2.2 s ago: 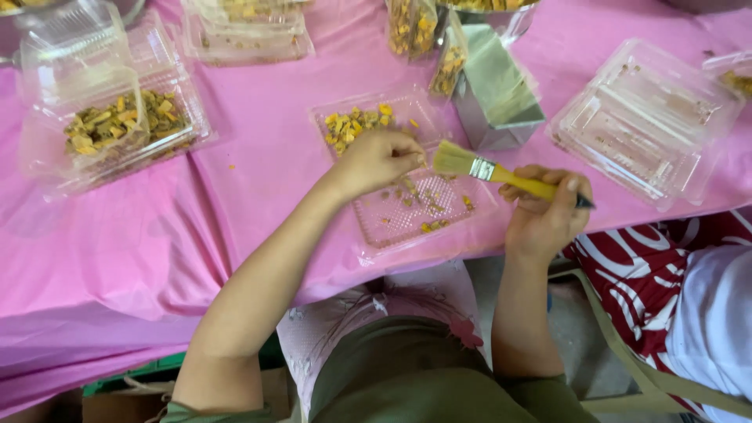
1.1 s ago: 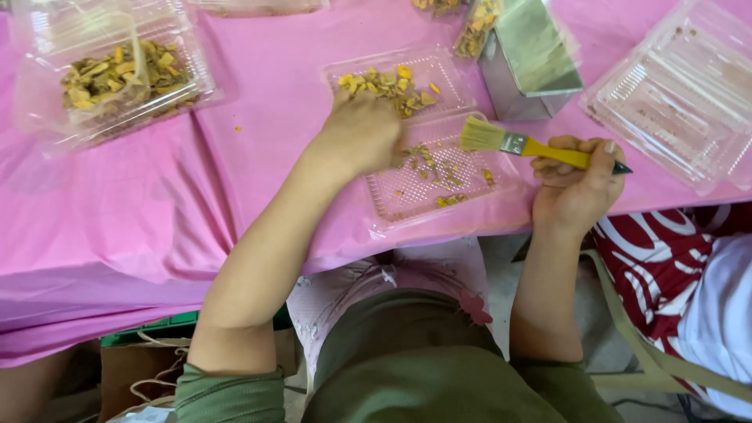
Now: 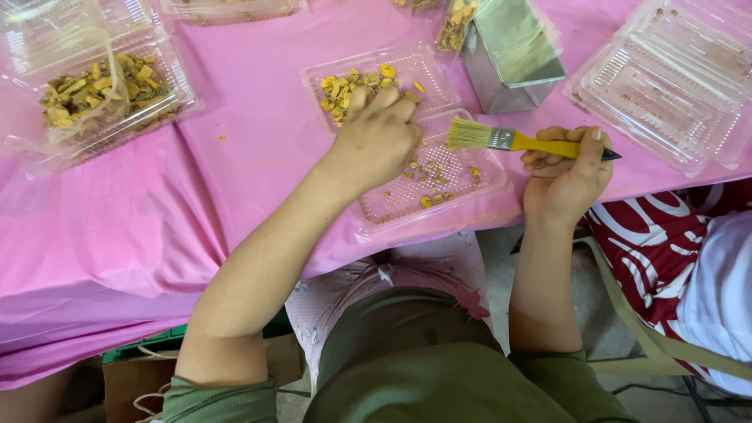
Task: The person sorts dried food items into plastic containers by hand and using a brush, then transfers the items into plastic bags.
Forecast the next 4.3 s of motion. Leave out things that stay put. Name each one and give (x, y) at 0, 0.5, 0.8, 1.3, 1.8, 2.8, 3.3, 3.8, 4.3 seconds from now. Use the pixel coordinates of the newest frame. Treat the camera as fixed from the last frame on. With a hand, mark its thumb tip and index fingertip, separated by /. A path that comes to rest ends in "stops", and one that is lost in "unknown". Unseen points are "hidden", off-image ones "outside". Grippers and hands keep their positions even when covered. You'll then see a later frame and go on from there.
yellow-handled paintbrush: (528, 142) (525, 143) (526, 141) (503, 151) (535, 139) (549, 141) (545, 142) (495, 174) (483, 166)
left hand: (417, 135)/(409, 140) (422, 151)/(412, 154) (419, 127)/(421, 122) (405, 77)/(415, 82) (441, 178)/(426, 179) (467, 168)/(464, 170) (431, 108)/(402, 126) (428, 94)/(430, 109) (426, 72)/(416, 96)
right hand: (600, 130)/(573, 140) (597, 129)/(571, 136) (613, 145)/(580, 148) (571, 160)/(548, 152) (603, 138)/(576, 141) (621, 145)/(587, 145) (625, 176)/(597, 160) (574, 180)/(542, 182) (545, 172)/(523, 169)

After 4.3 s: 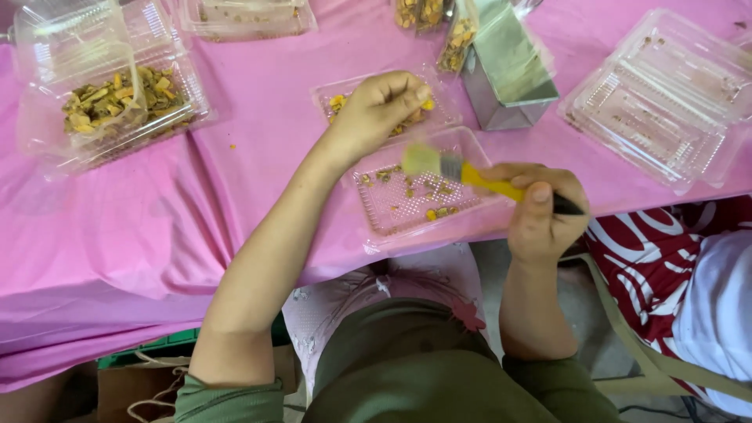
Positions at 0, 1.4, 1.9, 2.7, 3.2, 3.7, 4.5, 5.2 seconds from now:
yellow-handled paintbrush: (482, 179) (505, 182) (494, 186) (507, 167) (518, 155) (517, 154) (493, 190) (542, 175)
left hand: (429, 91)/(419, 113) (417, 146)/(416, 142) (428, 123)/(423, 129) (423, 101)/(418, 104) (446, 199)/(443, 179) (433, 203)/(431, 194) (421, 131)/(438, 104) (451, 177)/(454, 173)
right hand: (540, 185)/(519, 183) (575, 200)/(545, 203) (547, 203)/(529, 203) (545, 187)/(535, 180) (575, 165)/(549, 170) (573, 166)/(549, 171) (554, 195)/(528, 202) (606, 190)/(581, 189)

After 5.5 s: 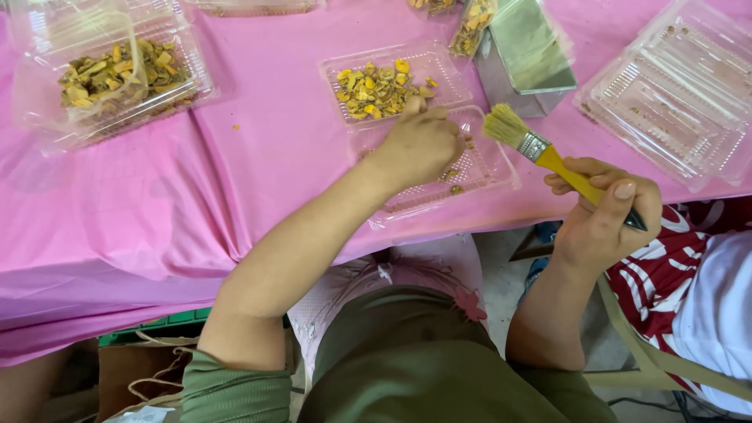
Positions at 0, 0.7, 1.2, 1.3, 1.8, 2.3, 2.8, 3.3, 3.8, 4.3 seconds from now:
yellow-handled paintbrush: (558, 163) (565, 166) (574, 166) (548, 161) (526, 153) (543, 141) (534, 145) (531, 146) (498, 158) (487, 168)
left hand: (435, 149)/(433, 158) (431, 149)/(419, 158) (452, 133)/(427, 150) (457, 116)/(452, 120) (439, 85)/(443, 89) (380, 98)/(387, 112) (402, 130)/(397, 128) (393, 127)/(390, 129) (424, 97)/(412, 112) (428, 89)/(433, 95)
right hand: (626, 181)/(597, 180) (640, 187)/(608, 186) (653, 200)/(616, 192) (614, 198)/(584, 191) (589, 190)/(564, 187) (611, 148)/(579, 152) (609, 147)/(574, 154) (607, 146)/(574, 154) (564, 164)/(535, 169) (550, 164)/(523, 176)

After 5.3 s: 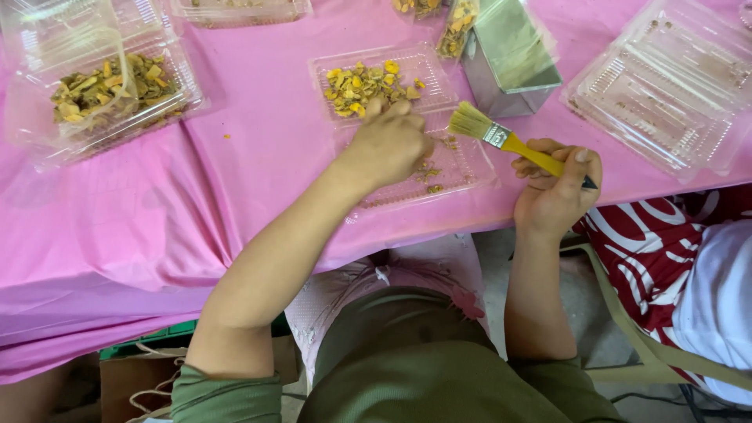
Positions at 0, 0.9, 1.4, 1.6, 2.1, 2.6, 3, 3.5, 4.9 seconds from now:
yellow-handled paintbrush: (521, 147) (479, 153) (474, 157) (466, 169) (507, 169) (527, 170) (525, 167) (417, 51) (387, 49)
clear plastic clamshell container: (397, 125) (397, 125) (397, 125) (392, 128) (392, 125) (341, 145) (323, 131) (364, 98) (367, 92)
left hand: (421, 155)/(424, 157) (423, 95)/(422, 95) (362, 68)/(358, 72) (339, 82)/(332, 70) (308, 94)/(331, 75) (274, 230)/(263, 209) (391, 234)/(364, 227) (451, 147)/(452, 147) (327, 65)/(317, 81)
right hand: (590, 149)/(558, 158) (550, 164)/(522, 166) (498, 191)/(489, 187) (500, 189)/(491, 184) (558, 191)/(546, 183) (576, 190)/(563, 185) (574, 189)/(561, 185) (429, 67)/(425, 63) (519, 40)/(545, 24)

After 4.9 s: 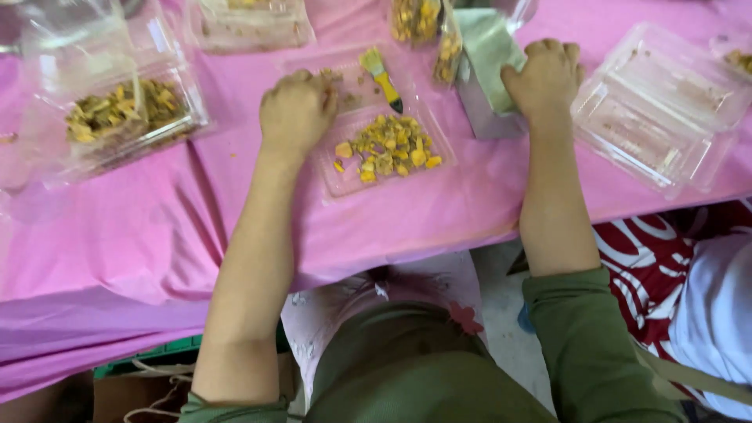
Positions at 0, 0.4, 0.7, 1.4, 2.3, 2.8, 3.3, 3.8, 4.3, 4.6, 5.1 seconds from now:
small clear plastic bag: (508, 65) (509, 54) (469, 0) (322, 116) (365, 128) (376, 147) (371, 166) (323, 133) (325, 150) (327, 148) (339, 137)
bunch of dried yellow slices: (389, 147) (389, 147) (389, 147) (389, 147) (389, 147) (389, 147) (389, 147) (389, 147) (389, 147) (389, 147) (375, 134)
left hand: (325, 90)/(315, 105) (333, 91)/(327, 104) (375, 79)/outside (293, 99)/(370, 55) (373, 179)/(398, 84) (370, 181)/(412, 112) (389, 185)/(413, 137) (341, 150)/(340, 82) (339, 166)/(345, 123) (338, 161)/(344, 113) (349, 158)/(351, 102)
right hand: (505, 68)/(529, 54) (534, 37)/(534, 41) (503, 33)/(501, 32) (347, 78)/(344, 35) (381, 136)/(395, 129) (383, 207)/(365, 173) (404, 216)/(399, 180) (407, 143)/(421, 137) (418, 128)/(443, 103) (427, 111)/(430, 108) (392, 125)/(384, 118)

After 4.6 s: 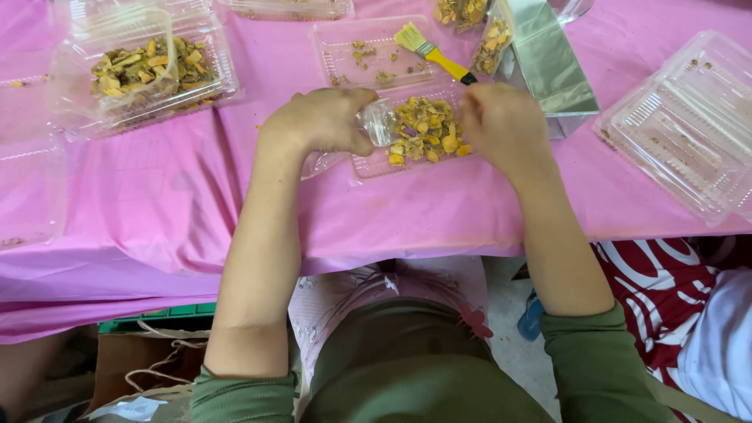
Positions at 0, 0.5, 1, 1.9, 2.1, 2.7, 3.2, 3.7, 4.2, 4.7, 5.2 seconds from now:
small clear plastic bag: (355, 133) (369, 123) (378, 111) (345, 91) (347, 130) (380, 122) (384, 118) (346, 68) (336, 111) (372, 115) (383, 108)
bunch of dried yellow slices: (427, 129) (415, 125) (411, 131) (394, 130) (401, 118) (418, 111) (429, 130) (396, 124) (374, 126) (410, 111) (416, 118)
left hand: (366, 148)/(377, 98) (377, 146)/(386, 87) (394, 116)/(389, 48) (369, 85)/(349, 14) (371, 146)/(356, 102) (399, 138)/(390, 59) (409, 133)/(401, 52) (372, 49)/(355, 20) (359, 121)/(355, 82) (400, 138)/(378, 69) (399, 117)/(390, 43)
right hand: (462, 105)/(466, 102) (424, 115)/(416, 107) (410, 74)/(404, 57) (405, 152)/(393, 99) (413, 132)/(396, 117) (418, 92)/(405, 71) (425, 98)/(407, 84) (425, 136)/(426, 106) (390, 134)/(374, 117) (403, 87)/(391, 72) (410, 53)/(418, 42)

